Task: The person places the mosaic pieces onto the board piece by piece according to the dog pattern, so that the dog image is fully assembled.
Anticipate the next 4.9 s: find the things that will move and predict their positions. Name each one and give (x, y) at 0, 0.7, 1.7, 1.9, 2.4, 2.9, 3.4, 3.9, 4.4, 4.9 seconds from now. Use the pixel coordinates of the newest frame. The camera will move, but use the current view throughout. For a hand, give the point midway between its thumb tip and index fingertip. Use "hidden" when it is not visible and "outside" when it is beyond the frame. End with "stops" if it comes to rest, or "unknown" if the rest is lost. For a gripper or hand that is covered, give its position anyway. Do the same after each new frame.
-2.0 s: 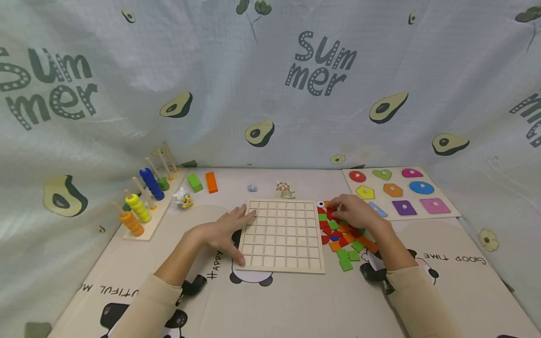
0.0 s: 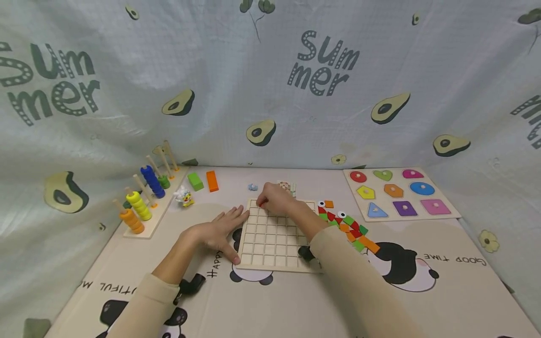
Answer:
orange square mosaic piece: (329, 204) (329, 204) (328, 205) (329, 204) (296, 195) (273, 203) stops
right hand: (255, 206) (259, 205) (323, 205) (323, 206) (292, 195) (269, 200) (268, 203) (285, 189) (324, 214) (324, 213)

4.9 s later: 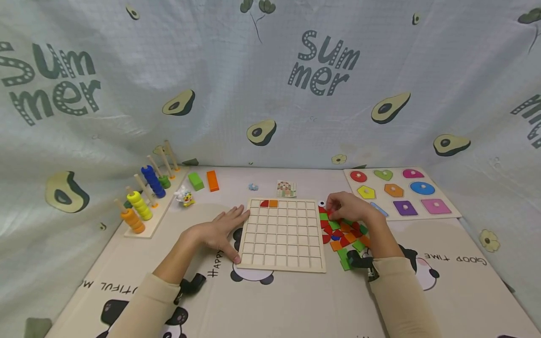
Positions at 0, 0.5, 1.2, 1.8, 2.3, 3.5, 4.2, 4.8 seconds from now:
red quarter-circle mosaic piece: (330, 213) (298, 194) (283, 204) stops
red quarter-circle mosaic piece: (322, 210) hidden hidden hidden (323, 209) (302, 200) (255, 210) (254, 211)
right hand: (324, 213) (294, 197) (277, 209) (285, 198) (318, 208) (296, 200) (251, 207) (249, 209)

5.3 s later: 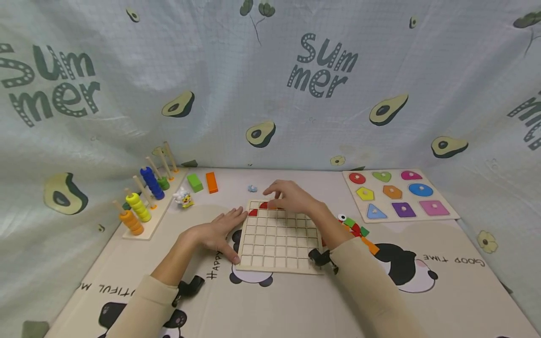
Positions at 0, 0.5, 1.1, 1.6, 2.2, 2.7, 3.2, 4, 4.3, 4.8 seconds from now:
white eye mosaic piece: (320, 204) (320, 204) (323, 206) (289, 194) (262, 211) stops
red triangle mosaic piece: (338, 222) (338, 222) (338, 222) (338, 222) (338, 222) (338, 222) (338, 222) (338, 221) (337, 220) (330, 209)
right hand: (263, 199) (313, 203) (318, 206) (285, 197) (256, 212) (257, 213) (294, 192) (331, 220) (333, 221) (324, 210)

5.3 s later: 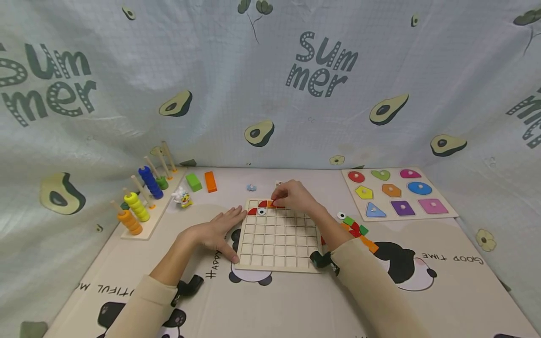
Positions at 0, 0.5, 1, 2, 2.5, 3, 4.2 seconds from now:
white eye mosaic piece: (341, 215) (341, 215) (341, 215) (341, 215) (341, 215) (329, 203) (280, 214)
right hand: (270, 202) (266, 212) (266, 214) (329, 203) (334, 217) (322, 203) (275, 214)

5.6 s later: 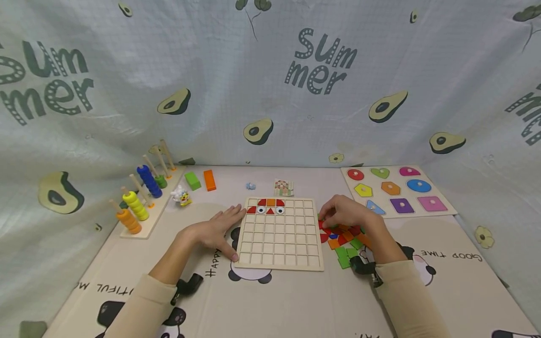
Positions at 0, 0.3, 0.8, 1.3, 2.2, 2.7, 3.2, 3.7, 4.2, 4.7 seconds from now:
red quarter-circle mosaic piece: (322, 224) (322, 224) (322, 225) (310, 201) (290, 211) stops
green square mosaic piece: (323, 214) (323, 214) (323, 214) (323, 214) (323, 214) (323, 214) (324, 212) (323, 208) (257, 215) (251, 218)
right hand: (317, 224) (317, 224) (316, 225) (304, 201) (283, 209) (302, 199) (318, 213) (316, 208) (252, 216) (246, 222)

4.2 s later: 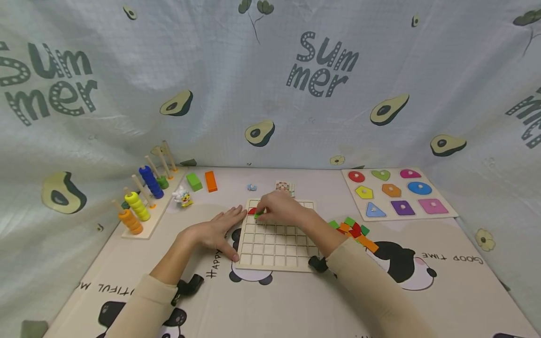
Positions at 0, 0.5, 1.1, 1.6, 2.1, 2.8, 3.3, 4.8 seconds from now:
small red mosaic piece: (329, 232) (329, 232) (329, 232) (329, 232) (329, 232) (323, 220) (289, 212) (260, 221)
right hand: (254, 217) (247, 223) (264, 210) (321, 206) (326, 227) (317, 221) (288, 214) (256, 223)

